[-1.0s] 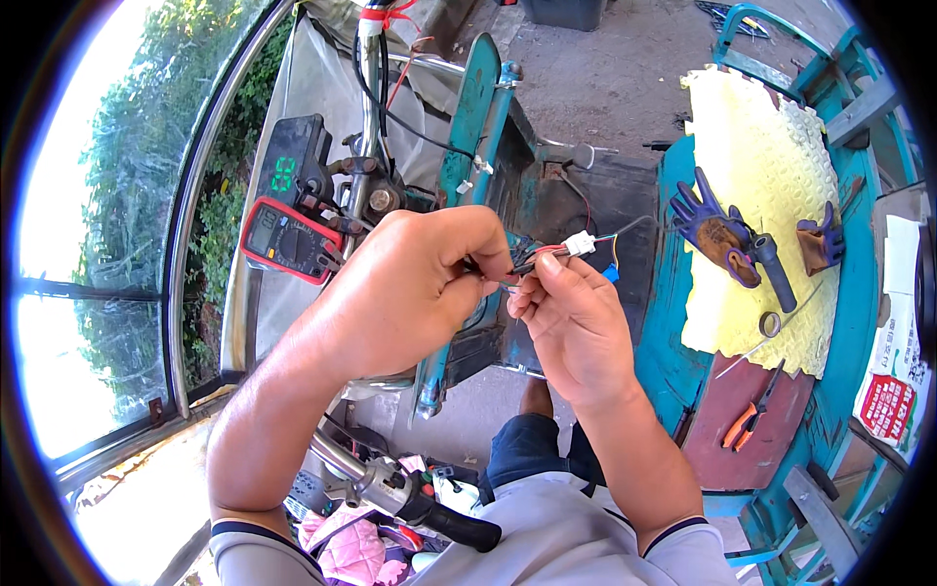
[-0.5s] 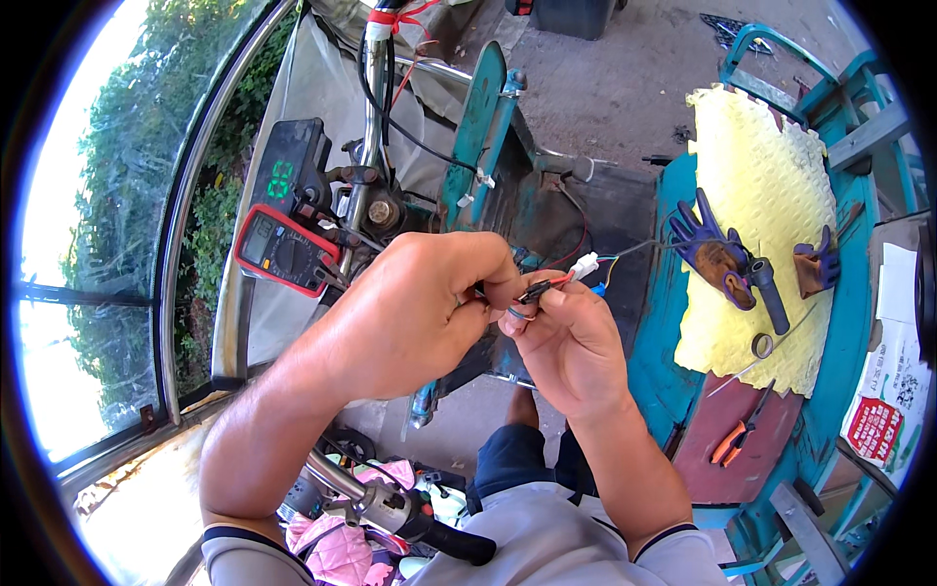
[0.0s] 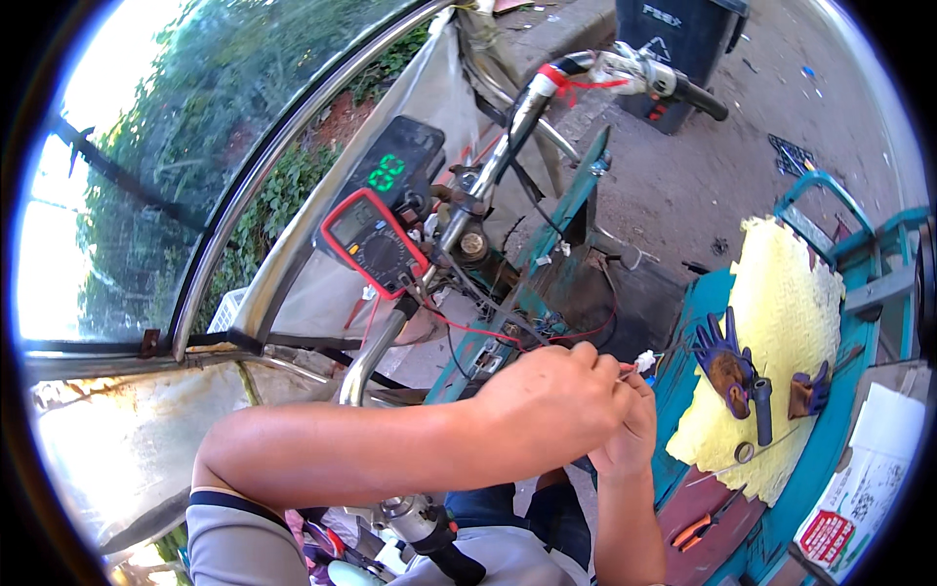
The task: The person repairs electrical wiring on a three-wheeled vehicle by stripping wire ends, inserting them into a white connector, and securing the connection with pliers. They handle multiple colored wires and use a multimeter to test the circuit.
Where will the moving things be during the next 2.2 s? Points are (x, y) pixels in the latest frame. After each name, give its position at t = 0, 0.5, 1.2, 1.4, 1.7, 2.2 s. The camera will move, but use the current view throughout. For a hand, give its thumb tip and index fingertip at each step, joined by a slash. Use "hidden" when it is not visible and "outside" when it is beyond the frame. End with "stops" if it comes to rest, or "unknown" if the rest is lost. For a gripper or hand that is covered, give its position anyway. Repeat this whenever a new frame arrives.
wire bundle with white connector: (643, 362) (648, 368) (650, 370) (644, 368) (638, 361) (625, 344)
left hand: (582, 414)/(590, 395) (604, 425)/(607, 394) (616, 418)/(622, 383) (611, 421)/(616, 385) (605, 413)/(609, 393) (585, 325)/(606, 312)
right hand: (617, 383)/(604, 372) (613, 383)/(596, 383) (585, 386)/(584, 375) (587, 387)/(585, 375) (585, 394)/(586, 368) (522, 407)/(527, 377)

